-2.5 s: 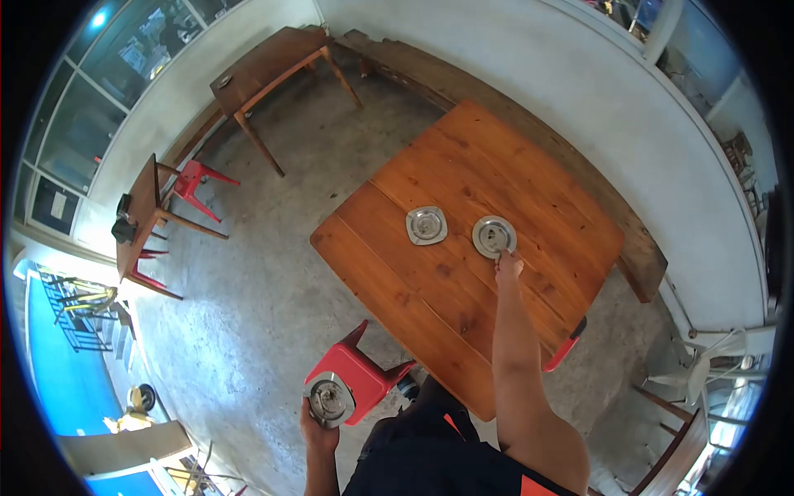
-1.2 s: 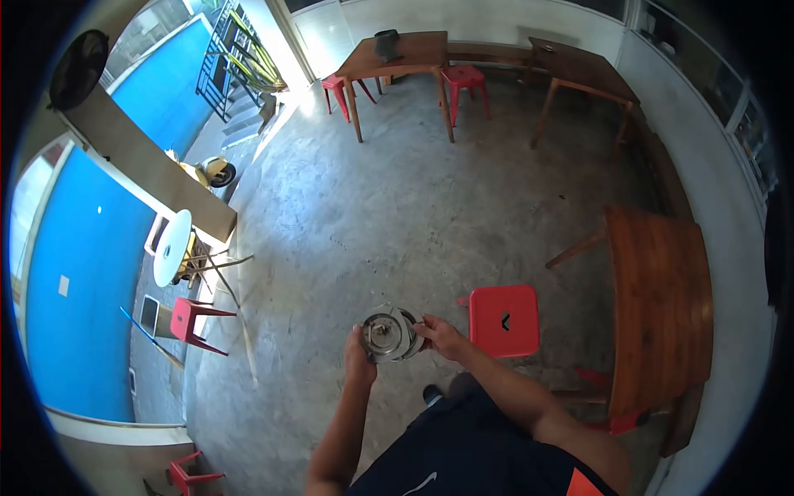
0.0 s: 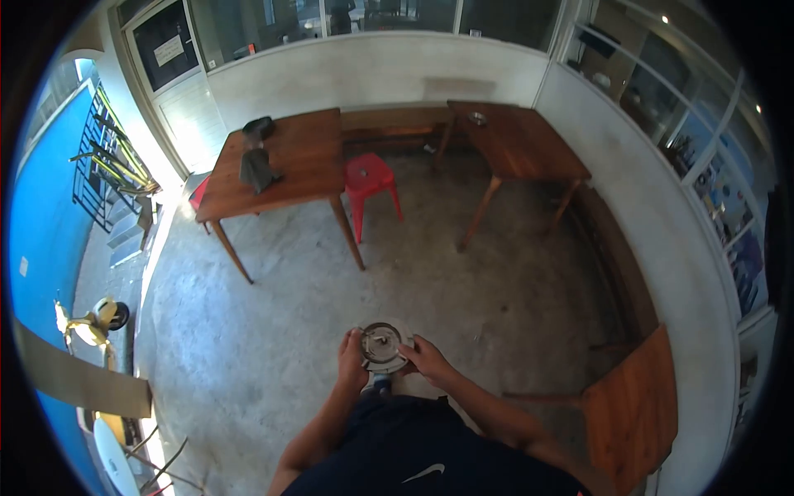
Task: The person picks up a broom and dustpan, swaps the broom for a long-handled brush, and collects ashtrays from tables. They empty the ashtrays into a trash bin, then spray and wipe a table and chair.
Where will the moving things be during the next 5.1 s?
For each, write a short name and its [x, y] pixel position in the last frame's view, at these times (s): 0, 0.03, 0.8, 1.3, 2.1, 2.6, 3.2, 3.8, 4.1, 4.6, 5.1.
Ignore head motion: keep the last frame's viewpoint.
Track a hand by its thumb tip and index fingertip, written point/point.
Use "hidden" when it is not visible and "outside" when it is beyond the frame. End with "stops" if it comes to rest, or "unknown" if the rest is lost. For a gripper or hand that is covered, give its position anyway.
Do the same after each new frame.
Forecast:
stack of metal ashtrays: [382, 346] [389, 331] [418, 138] [403, 102] [373, 156] [317, 295] [225, 472] outside hidden hidden hidden
round metal ashtray: [478, 119] [478, 119] [478, 119] [478, 119] [429, 102] [286, 156] [173, 441] outside hidden hidden hidden
left hand: [355, 331]/[363, 328] [363, 314]/[371, 312] [403, 132]/[415, 133] [390, 97]/[398, 98] [366, 162]/[363, 157] [316, 314]/[307, 305] [234, 491]/[225, 483] outside unknown
right hand: [399, 346]/[399, 345] [406, 331]/[406, 331] [452, 130]/[448, 139] [480, 122]/[479, 124] [440, 107]/[440, 108] [302, 151]/[304, 151] [178, 421]/[180, 418] outside unknown

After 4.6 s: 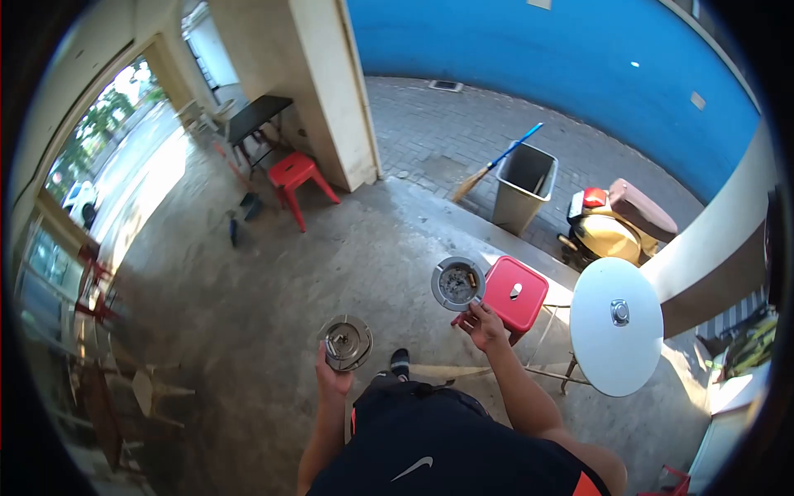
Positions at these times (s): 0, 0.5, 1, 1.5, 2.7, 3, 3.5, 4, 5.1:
stack of metal ashtrays: [345, 342] [421, 165] [447, 120] [472, 106] [509, 131] [534, 151] [567, 163] [544, 149] [494, 133]
round metal ashtray: [458, 283] [506, 180] [532, 148] [542, 148] [574, 190] [601, 275] [601, 285] stops
left hand: [321, 345]/[334, 336] [408, 153]/[418, 158] [438, 111]/[446, 116] [467, 99]/[473, 105] [512, 124]/[513, 132] [537, 144]/[538, 152] [566, 158]/[568, 165] [542, 142]/[545, 148] [494, 126]/[496, 132]
right hand: [475, 305]/[474, 308] [509, 198]/[507, 201] [531, 159]/[530, 161] [540, 154]/[540, 156] [565, 191]/[562, 191] [595, 269]/[592, 267] [568, 166]/[571, 170] [550, 155]/[550, 158] [510, 173]/[510, 174]

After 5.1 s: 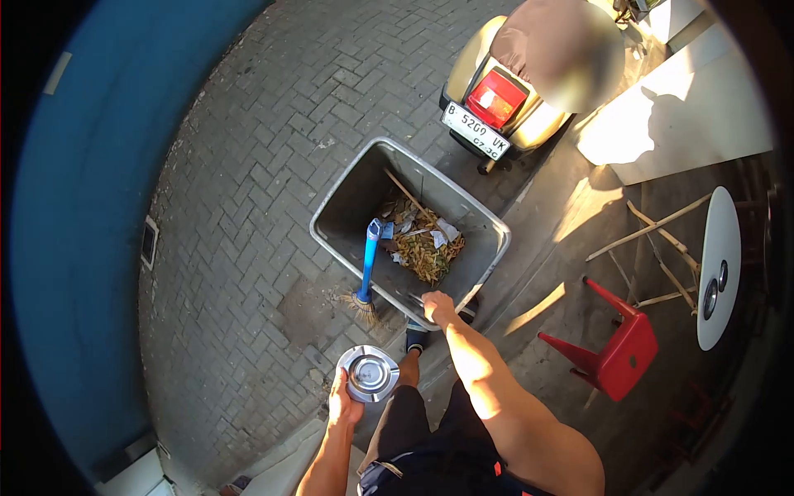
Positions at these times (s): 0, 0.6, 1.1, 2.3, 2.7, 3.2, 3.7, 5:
stack of metal ashtrays: [368, 373] [559, 377] [656, 375] [677, 430] [682, 477] hidden hidden hidden
left hand: [341, 366]/[356, 357] [560, 354]/[567, 356] [666, 362]/[663, 359] [686, 425]/[685, 419] [689, 469]/[689, 461] unknown
right hand: [429, 300]/[428, 297] [578, 400]/[597, 384] [625, 437]/[625, 430] [635, 494]/[631, 488] [678, 489]/[677, 484] unknown

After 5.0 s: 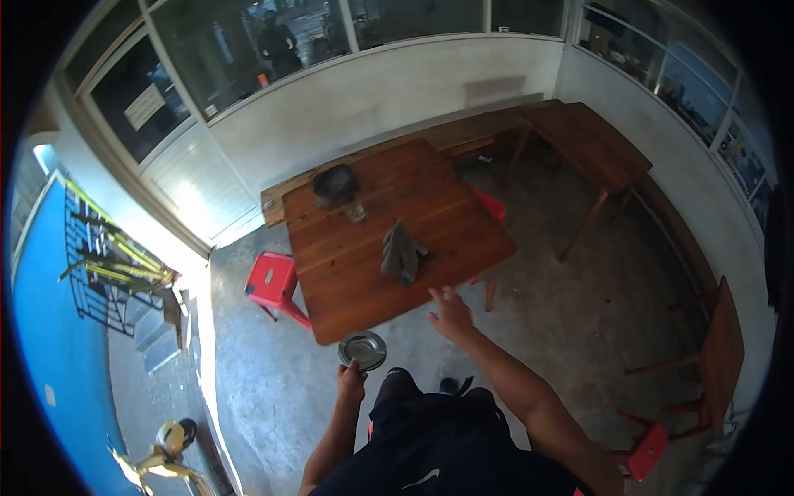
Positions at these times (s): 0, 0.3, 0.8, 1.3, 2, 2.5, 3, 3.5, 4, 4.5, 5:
stack of metal ashtrays: [362, 351] [356, 280] [358, 245] hidden hidden hidden hidden hidden hidden hidden hidden
dark grey cloth: [401, 253] [401, 253] [421, 257] [584, 435] outside hidden hidden hidden hidden hidden hidden
pink spray bottle: hidden hidden [410, 241] [562, 444] hidden hidden hidden hidden hidden hidden hidden
left hand: [355, 357]/[352, 359] [350, 286]/[349, 285] [383, 258]/[379, 243] [574, 439]/[591, 426] unknown
right hand: [431, 315]/[434, 289] [389, 257]/[389, 232] [427, 255]/[428, 247] [597, 466]/[604, 465] outside unknown

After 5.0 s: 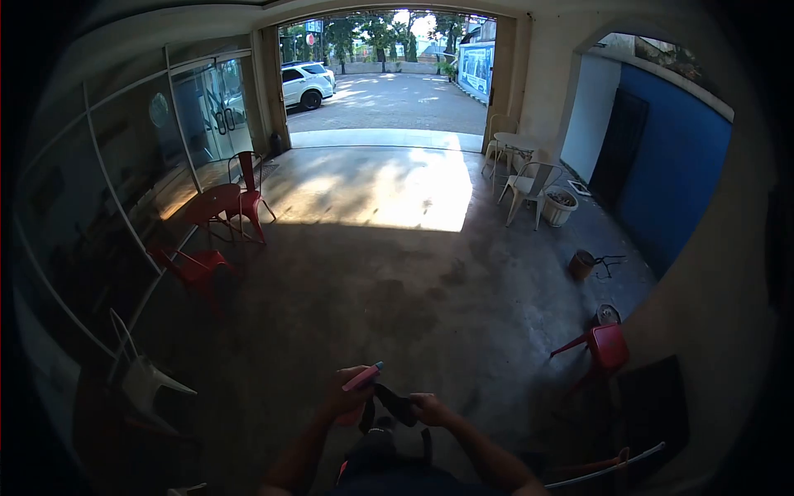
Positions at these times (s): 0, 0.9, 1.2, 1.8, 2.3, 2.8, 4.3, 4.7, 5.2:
dark grey cloth: [393, 403] [481, 195] [465, 161] [485, 144] [487, 134] [511, 126] [500, 114] [507, 117] [532, 144]
pink spray bottle: [356, 392] [459, 189] [451, 160] [476, 126] [486, 115] [491, 125] [494, 128] [502, 125] [497, 121]
left hand: [374, 388]/[378, 374] [465, 186]/[466, 185] [454, 159]/[455, 156] [477, 124]/[478, 124] [488, 113]/[488, 114] [497, 125]/[496, 126] [501, 130]/[499, 130] [509, 126]/[507, 126] [499, 123]/[499, 124]
right hand: [407, 407]/[406, 400] [482, 186]/[479, 189] [464, 156]/[461, 159] [487, 140]/[484, 143] [489, 132]/[487, 134] [515, 124]/[515, 127] [503, 110]/[504, 115] [509, 115]/[510, 118] [530, 143]/[535, 144]

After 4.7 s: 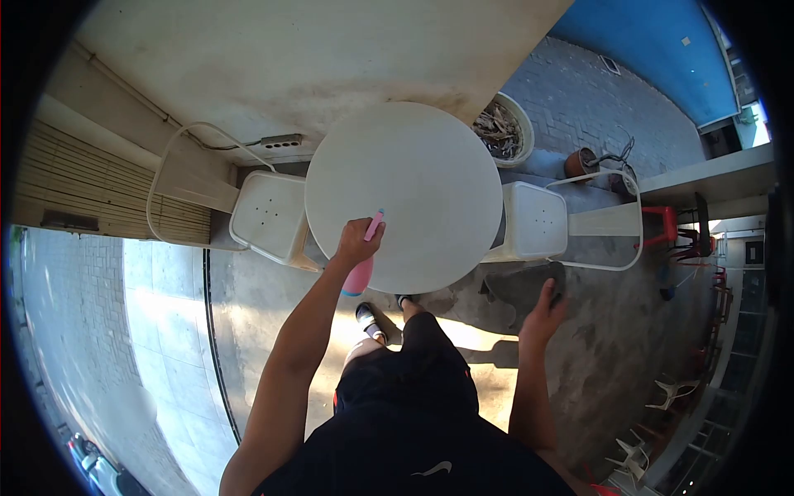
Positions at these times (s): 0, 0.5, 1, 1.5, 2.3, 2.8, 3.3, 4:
dark grey cloth: [526, 290] [445, 136] [455, 211] [363, 235] [420, 244] [317, 208] [431, 133] [403, 110]
pink spray bottle: [362, 259] [337, 286] [336, 299] [337, 290] [322, 303] [326, 306] [343, 305] [347, 273]
left hand: [382, 224]/[372, 231] [333, 272]/[330, 266] [322, 285]/[320, 286] [324, 281]/[321, 280] [309, 296]/[307, 296] [314, 295]/[310, 297] [330, 289]/[326, 292] [331, 261]/[327, 265]
right hand: [544, 280]/[547, 275] [417, 136]/[442, 124] [436, 236]/[444, 211] [378, 269]/[365, 251] [410, 262]/[406, 238] [320, 250]/[314, 229] [407, 135]/[416, 121] [392, 113]/[402, 97]

